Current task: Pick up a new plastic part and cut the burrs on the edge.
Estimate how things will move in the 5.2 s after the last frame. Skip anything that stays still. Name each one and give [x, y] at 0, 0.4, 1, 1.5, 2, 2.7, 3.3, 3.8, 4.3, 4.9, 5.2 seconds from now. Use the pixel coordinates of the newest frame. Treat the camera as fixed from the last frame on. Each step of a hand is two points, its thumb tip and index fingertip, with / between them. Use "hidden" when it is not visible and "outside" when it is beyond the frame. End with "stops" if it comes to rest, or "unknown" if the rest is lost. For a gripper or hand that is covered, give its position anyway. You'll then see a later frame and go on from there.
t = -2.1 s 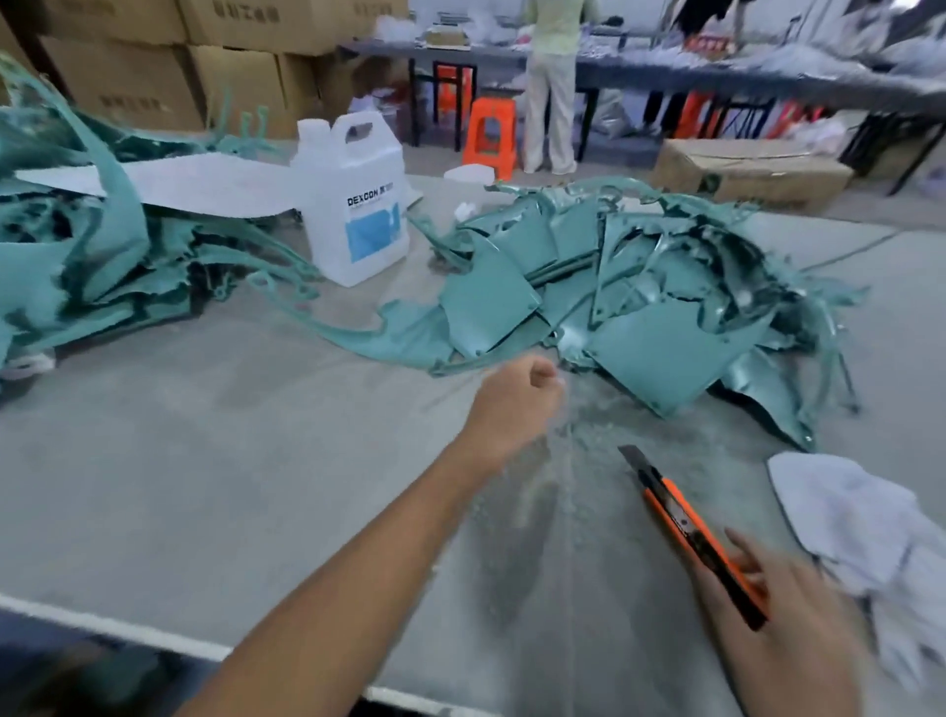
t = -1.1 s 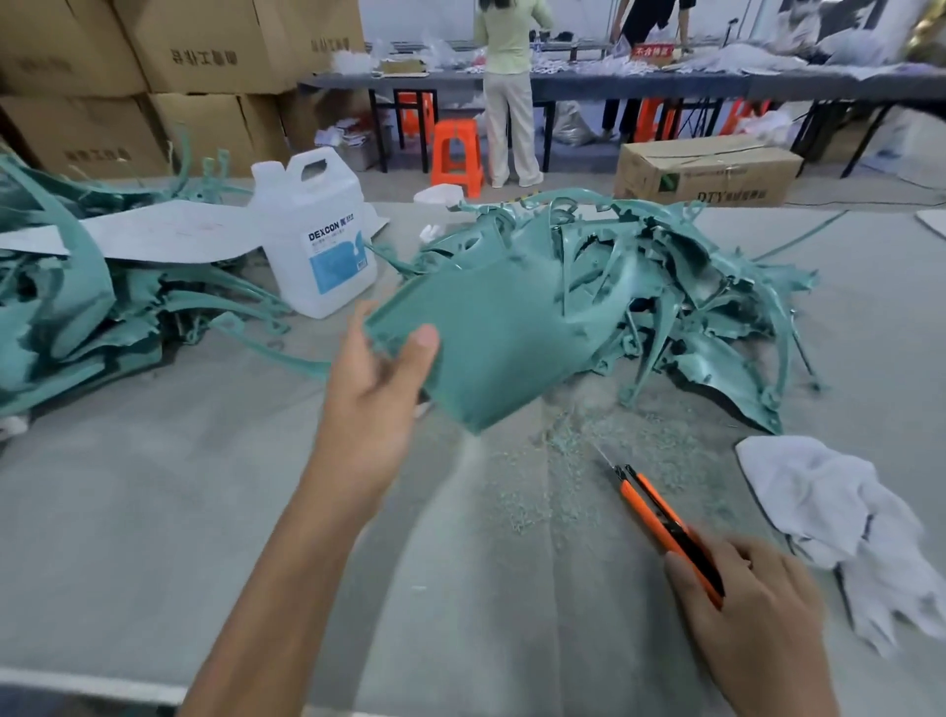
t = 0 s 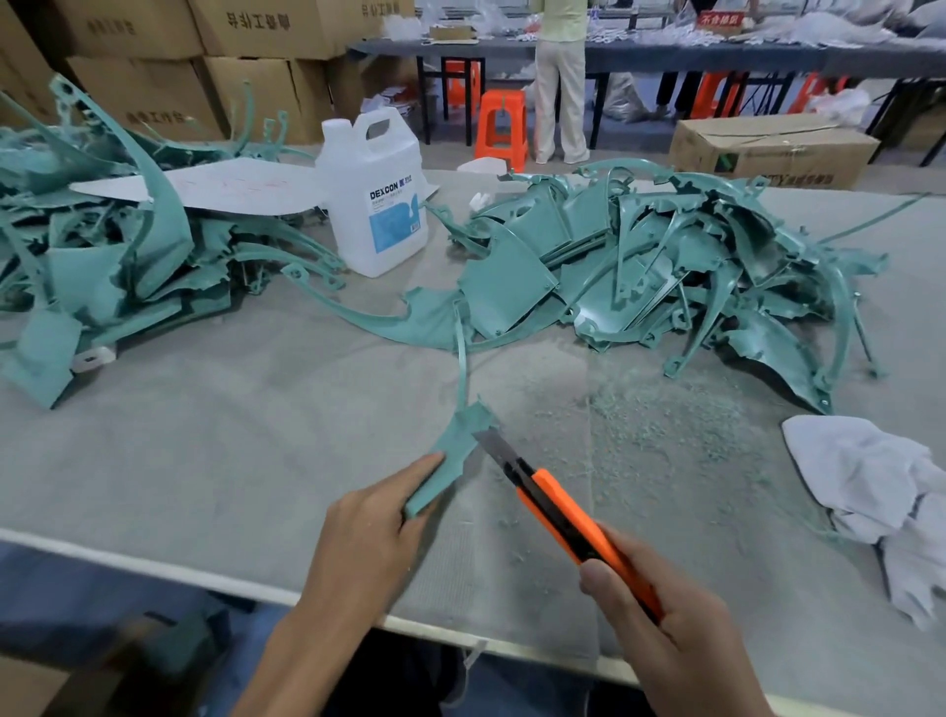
orange utility knife: [565, 514] [566, 474] [599, 437] [551, 471] [497, 494] [620, 495] [599, 515] [606, 499] [634, 491] [611, 509] [612, 508]
green plastic part: [452, 448] [452, 441] [449, 435] [443, 442] [442, 437] [481, 473] [477, 454] [479, 455] [493, 441] [493, 455] [494, 455]
left hand: [433, 499]/[439, 460] [435, 479]/[440, 448] [435, 466]/[437, 439] [437, 463]/[446, 447] [436, 458]/[427, 460] [508, 520]/[471, 473] [508, 498]/[474, 435] [509, 499]/[474, 437] [525, 491]/[494, 439] [514, 517]/[480, 448] [516, 518]/[480, 448]
right hand: [584, 584]/[579, 529] [585, 521]/[573, 491] [609, 479]/[602, 450] [579, 523]/[571, 471] [524, 536]/[526, 485] [627, 535]/[634, 518] [618, 536]/[623, 527] [625, 528]/[634, 520] [639, 523]/[654, 512] [618, 536]/[640, 530] [616, 533]/[635, 525]

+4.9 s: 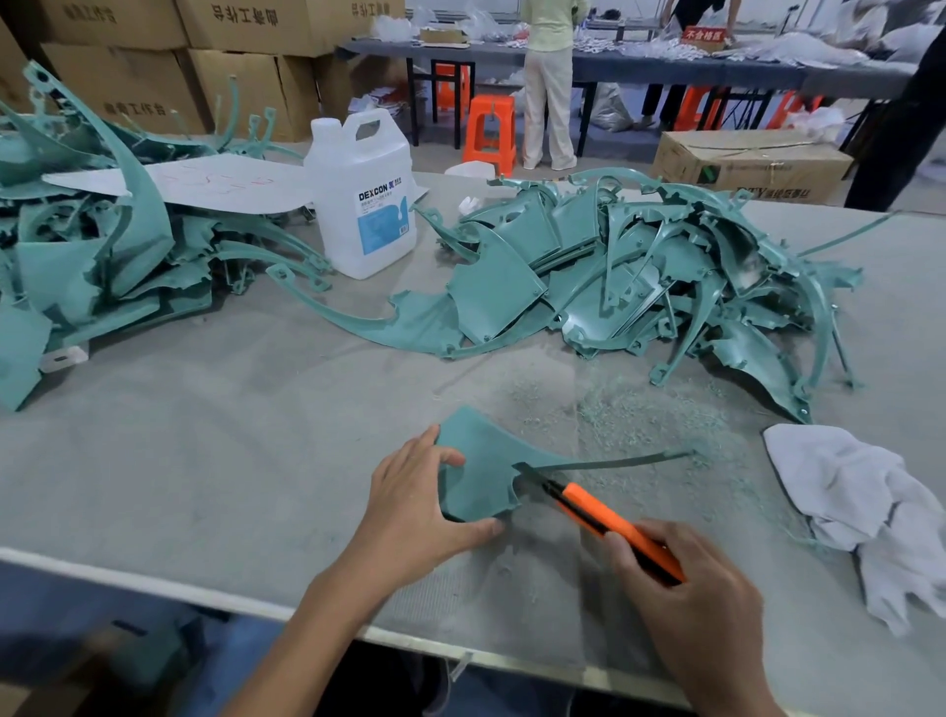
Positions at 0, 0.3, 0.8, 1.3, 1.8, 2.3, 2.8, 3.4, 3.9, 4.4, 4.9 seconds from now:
orange utility knife: [599, 517] [600, 517] [597, 513] [610, 507] [597, 523] [690, 453] [688, 448] [630, 514] [692, 452] [653, 468] [634, 476]
green plastic part: [482, 463] [483, 463] [483, 464] [503, 489] [511, 485] [513, 485] [514, 486] [511, 485] [511, 484] [310, 479] [302, 469]
left hand: [502, 526]/[468, 455] [504, 527]/[468, 455] [505, 524]/[473, 447] [551, 538]/[485, 470] [555, 523]/[503, 450] [557, 519]/[501, 448] [559, 517]/[503, 452] [557, 513]/[506, 452] [554, 513]/[501, 444] [449, 463]/[448, 423] [514, 430]/[499, 435]
right hand: [605, 544]/[627, 538] [603, 541]/[622, 534] [605, 547]/[625, 533] [615, 546]/[628, 527] [593, 547]/[607, 519] [699, 480]/[718, 456] [690, 467]/[700, 444] [646, 537]/[650, 506] [697, 485]/[704, 462] [658, 501]/[661, 480] [643, 505]/[643, 495]

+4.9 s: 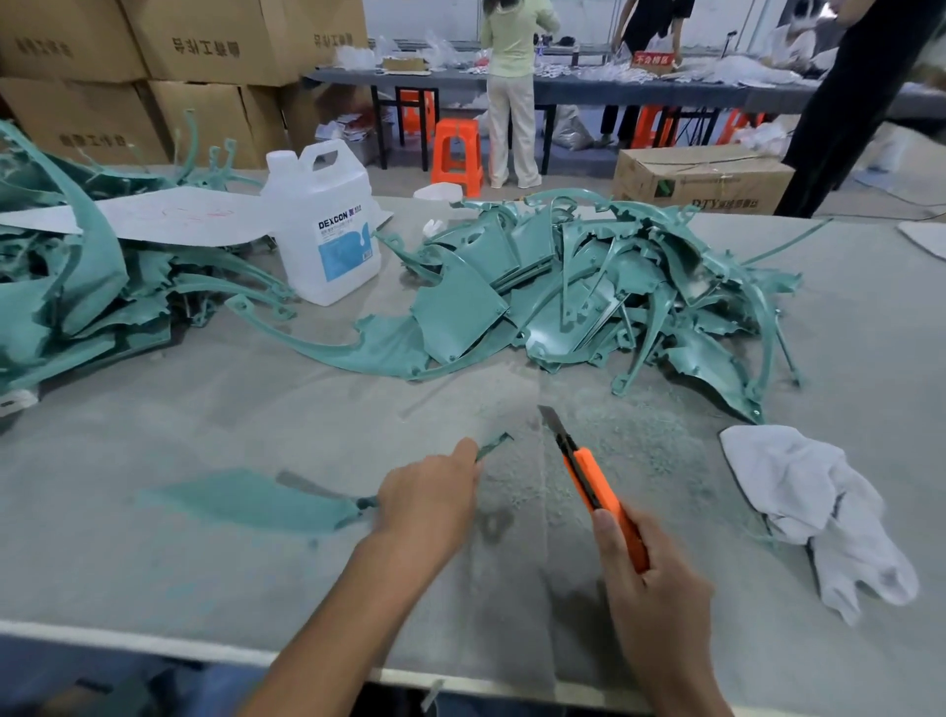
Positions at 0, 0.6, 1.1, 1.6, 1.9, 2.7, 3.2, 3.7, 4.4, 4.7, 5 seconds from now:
orange utility knife: [594, 486] [586, 499] [581, 495] [658, 458] [710, 467] [677, 429] [539, 515] [635, 421] [538, 419] [664, 373] [532, 405]
green plastic part: [263, 503] [280, 476] [282, 495] [384, 460] [453, 463] [460, 465] [439, 418] [400, 401] [404, 415] [369, 428] [387, 440]
left hand: [479, 449]/[465, 454] [489, 468]/[467, 475] [517, 439]/[498, 465] [564, 484]/[541, 482] [462, 533]/[426, 445] [437, 493]/[454, 450] [387, 462]/[413, 383] [323, 477]/[371, 366] [391, 465]/[401, 407] [362, 484]/[367, 415] [338, 504]/[368, 404]
right hand: [603, 515]/[604, 504] [585, 524]/[581, 506] [593, 514]/[582, 521] [606, 489]/[616, 478] [662, 477]/[678, 482] [651, 440]/[650, 462] [556, 566]/[549, 530] [631, 429]/[643, 456] [547, 475]/[543, 463] [665, 377]/[668, 415] [543, 450]/[539, 440]

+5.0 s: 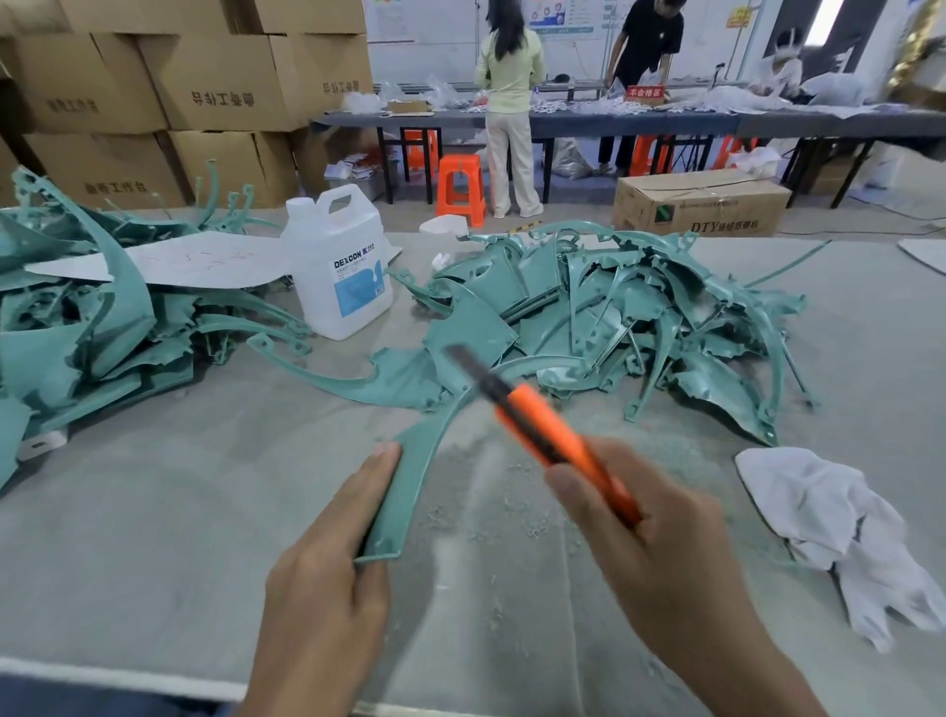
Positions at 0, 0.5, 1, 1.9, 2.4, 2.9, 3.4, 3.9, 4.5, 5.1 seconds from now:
orange utility knife: [550, 436] [579, 422] [620, 409] [520, 451] [534, 416] [495, 450] [555, 543] [526, 560] [568, 529] [673, 561]
green plastic part: [409, 473] [389, 476] [367, 482] [376, 484] [434, 480] [502, 528] [451, 470] [450, 471] [453, 481] [426, 450]
white cloth: [835, 525] [835, 525] [835, 525] [835, 525] [835, 525] [835, 525] [835, 525] [835, 525] [835, 525] [787, 480]
left hand: [363, 537]/[392, 439] [331, 564]/[360, 446] [345, 545]/[361, 456] [338, 568]/[358, 453] [375, 564]/[406, 476] [479, 529]/[461, 441] [428, 453]/[432, 445] [429, 447]/[421, 460] [430, 452]/[426, 465] [386, 448]/[408, 433]
right hand: [563, 480]/[558, 470] [594, 457]/[588, 457] [625, 430]/[621, 444] [543, 488]/[538, 487] [519, 466]/[538, 471] [510, 523]/[504, 518] [575, 557]/[561, 544] [540, 561]/[525, 541] [591, 541]/[574, 524] [775, 513]/[800, 479]

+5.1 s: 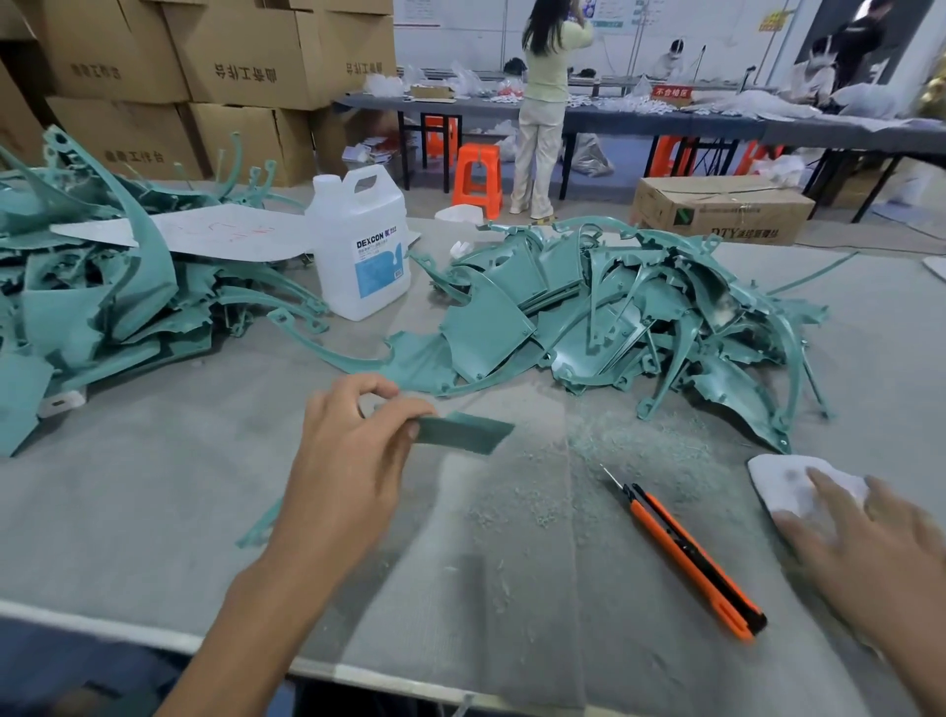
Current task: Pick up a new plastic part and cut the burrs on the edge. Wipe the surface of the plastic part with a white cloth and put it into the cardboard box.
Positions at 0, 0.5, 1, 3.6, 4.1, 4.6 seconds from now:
green plastic part: [446, 432] [524, 462] [532, 385] hidden hidden hidden
white cloth: [801, 488] [666, 393] [470, 392] hidden hidden hidden
left hand: [407, 428]/[430, 414] [473, 435]/[517, 423] [474, 415]/[509, 388] unknown
right hand: [785, 520]/[812, 488] [659, 414]/[659, 399] [490, 500]/[465, 411] unknown

